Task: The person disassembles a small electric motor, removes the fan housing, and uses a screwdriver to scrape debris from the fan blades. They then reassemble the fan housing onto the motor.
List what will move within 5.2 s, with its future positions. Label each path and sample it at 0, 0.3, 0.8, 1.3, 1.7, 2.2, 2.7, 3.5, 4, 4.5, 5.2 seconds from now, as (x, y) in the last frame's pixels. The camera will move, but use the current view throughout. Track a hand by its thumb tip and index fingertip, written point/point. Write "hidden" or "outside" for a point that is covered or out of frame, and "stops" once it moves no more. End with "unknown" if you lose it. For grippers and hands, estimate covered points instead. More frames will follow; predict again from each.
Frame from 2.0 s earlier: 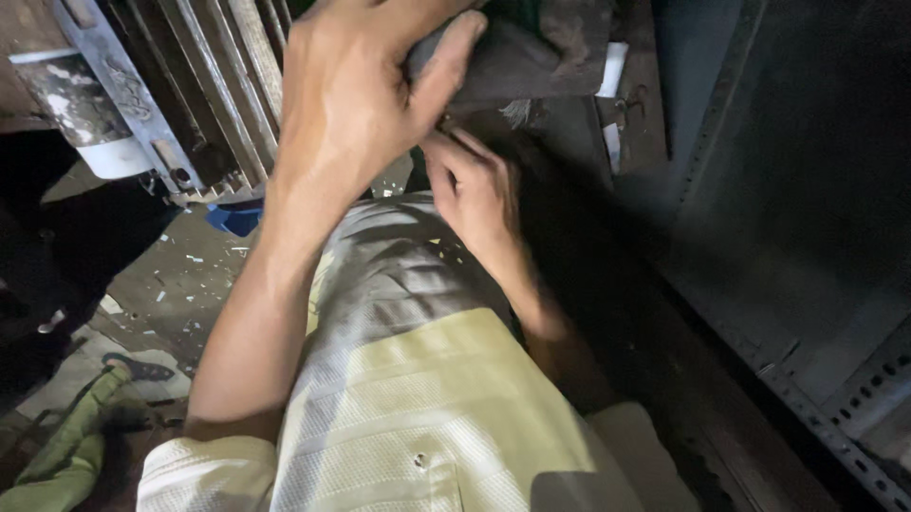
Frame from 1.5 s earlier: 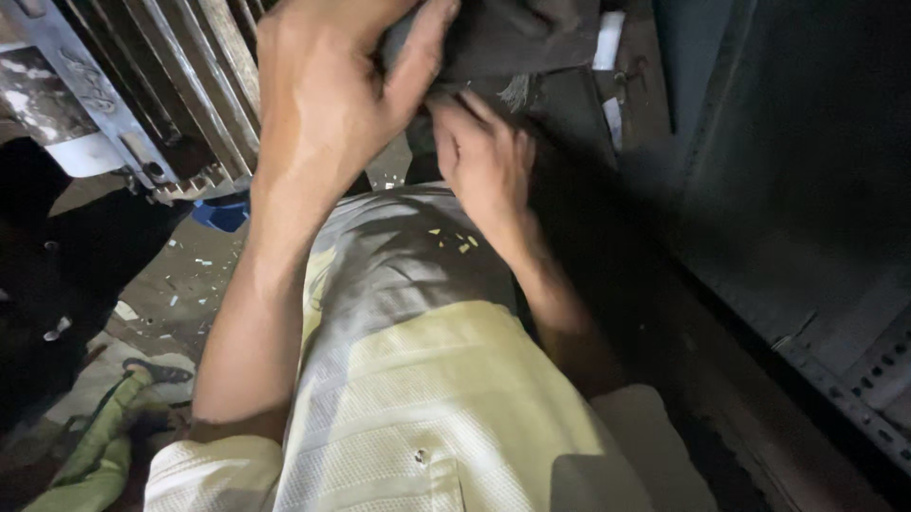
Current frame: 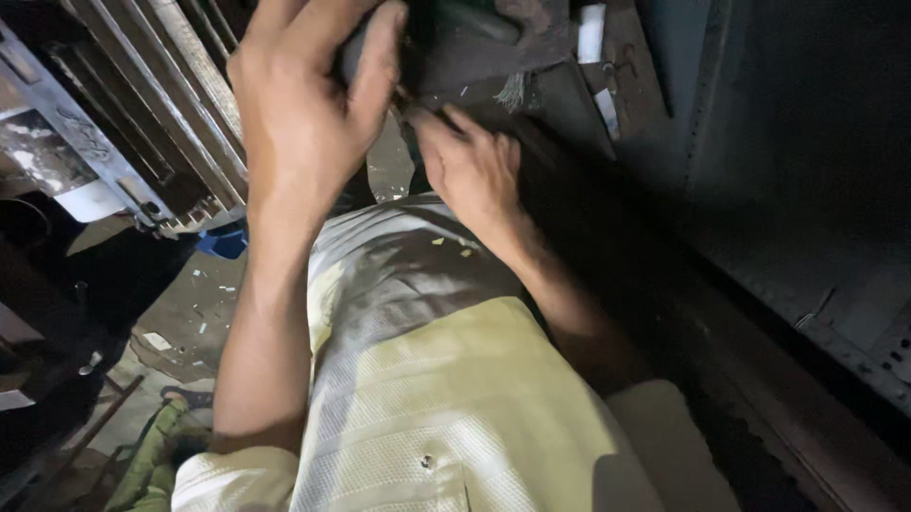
round slotted metal fan housing: (363, 50) (367, 43) (355, 45) (352, 40) (326, 38) (337, 44) (337, 48) (344, 49) (345, 52) (350, 56) (345, 60)
green-handled screwdriver: (410, 117) (405, 123) (397, 134) hidden hidden hidden hidden hidden hidden hidden hidden
left hand: (384, 32)/outside (409, 38)/outside (386, 19)/outside (385, 0)/outside (364, 11)/outside (370, 12)/outside (372, 19)/outside (368, 20)/outside (374, 23)/(362, 6) (373, 28)/(361, 7) (378, 36)/(360, 23)
right hand: (430, 144)/(414, 116) (420, 129)/(404, 113) (412, 130)/(393, 106) (427, 127)/(401, 96) (420, 131)/(394, 102) (403, 153)/(382, 132) (414, 124)/(394, 93) (393, 161)/(370, 145) (426, 119)/(413, 108) (421, 128)/(402, 113) (415, 136)/(409, 132)

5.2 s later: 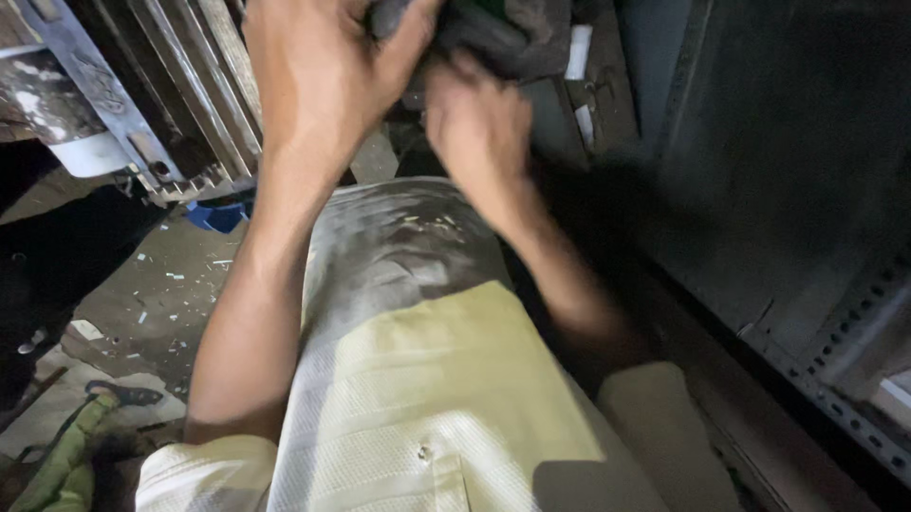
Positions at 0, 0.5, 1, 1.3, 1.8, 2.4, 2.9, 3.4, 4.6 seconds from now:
round slotted metal fan housing: (391, 20) (392, 9) (376, 11) (373, 4) (388, 6) (354, 62) (314, 132) (267, 174) hidden
green-handled screwdriver: hidden hidden hidden hidden hidden (550, 79) (594, 143) (573, 142) hidden
left hand: outside (424, 2)/outside outside outside outside (367, 47)/(362, 0) (239, 162)/(285, 124) (292, 242)/(247, 73) unknown
right hand: (430, 117)/(424, 112) (415, 112)/(401, 102) (415, 122)/(414, 117) (393, 118)/(402, 129) (408, 128)/(403, 125) (543, 95)/(540, 45) (589, 154)/(588, 103) (525, 117)/(556, 85) (448, 98)/(436, 84)

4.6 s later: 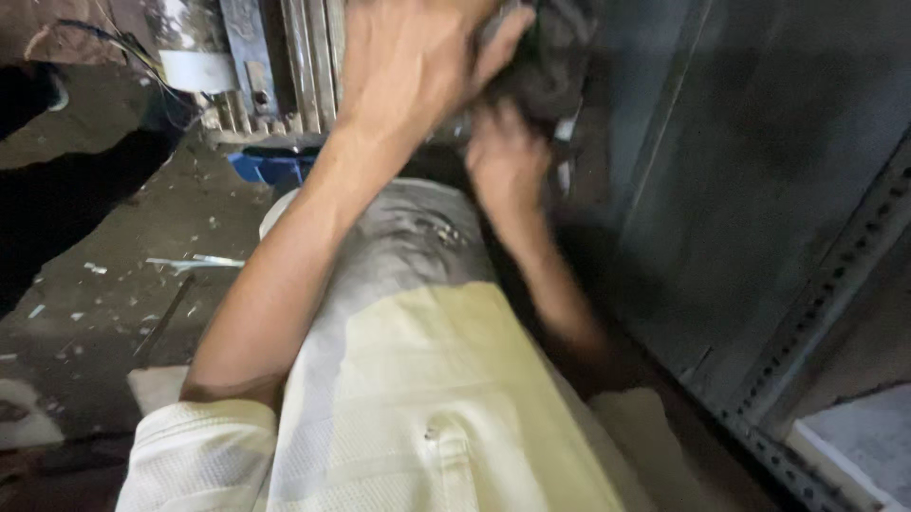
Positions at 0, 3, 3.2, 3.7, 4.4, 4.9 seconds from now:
round slotted metal fan housing: hidden hidden (455, 61) (450, 126) (372, 241) (379, 291)
green-handled screwdriver: hidden hidden (631, 86) outside outside outside
right hand: (469, 129)/(460, 115) (473, 135)/(481, 112) (627, 79)/(658, 35) outside (477, 180)/(466, 114) (476, 196)/(467, 145)

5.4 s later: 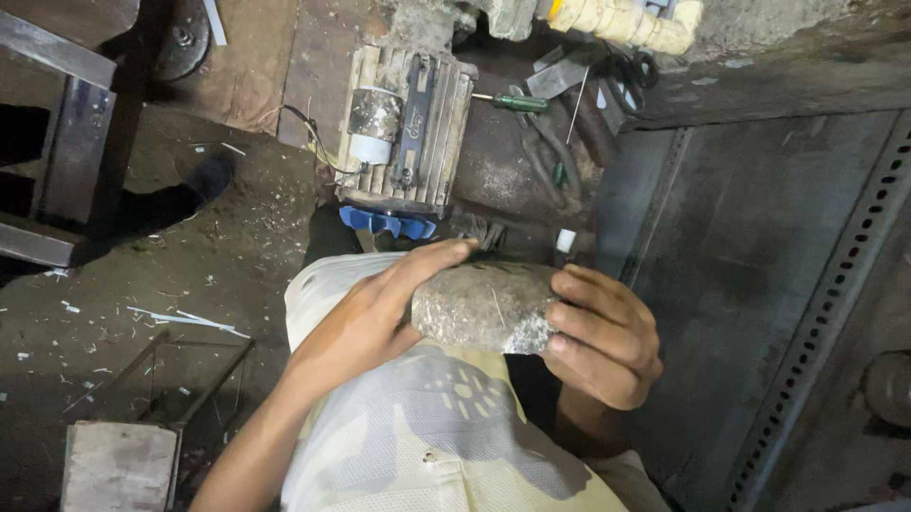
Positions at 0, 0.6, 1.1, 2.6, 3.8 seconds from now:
round slotted metal fan housing: (487, 306) (485, 317) (487, 322) (588, 287) (478, 258)
left hand: (421, 325)/(459, 245) (450, 407)/(440, 249) (476, 401)/(427, 238) (426, 183)/(417, 145) (364, 197)/(371, 182)
right hand: (524, 329)/(565, 334) (537, 260)/(545, 245) (522, 249)/(518, 232) (579, 242)/(540, 223) (505, 214)/(510, 204)

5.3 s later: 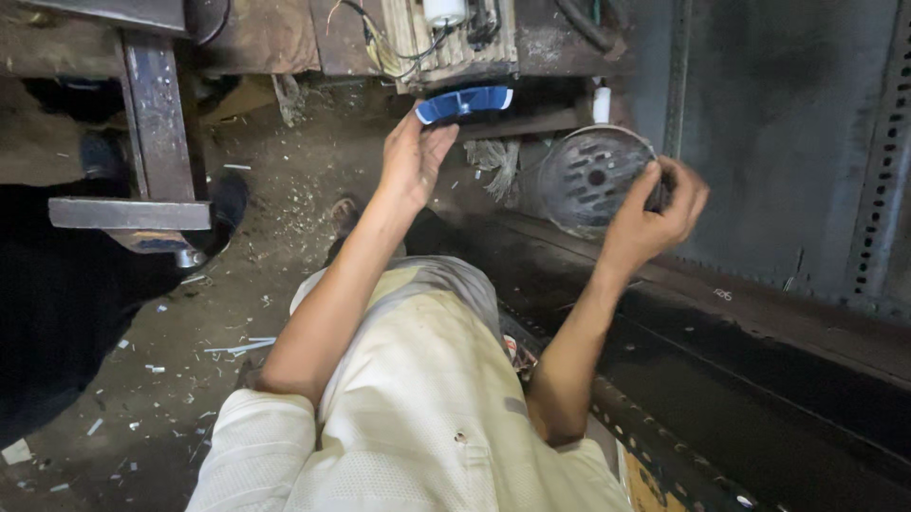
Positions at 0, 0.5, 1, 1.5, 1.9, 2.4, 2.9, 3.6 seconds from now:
round slotted metal fan housing: (598, 181) (555, 188) (502, 151) (255, 180) (195, 123) (198, 51) (307, 0) outside
left hand: (420, 107)/(431, 97) (435, 103)/(448, 91) (450, 176)/(441, 129) (183, 197)/(178, 154) (121, 141)/(115, 101) (155, 51)/(109, 22) outside outside
right hand: (656, 166)/(663, 163) (594, 164)/(601, 157) (508, 110)/(507, 77) outside outside outside (440, 136)/(439, 123) (409, 138)/(403, 138)

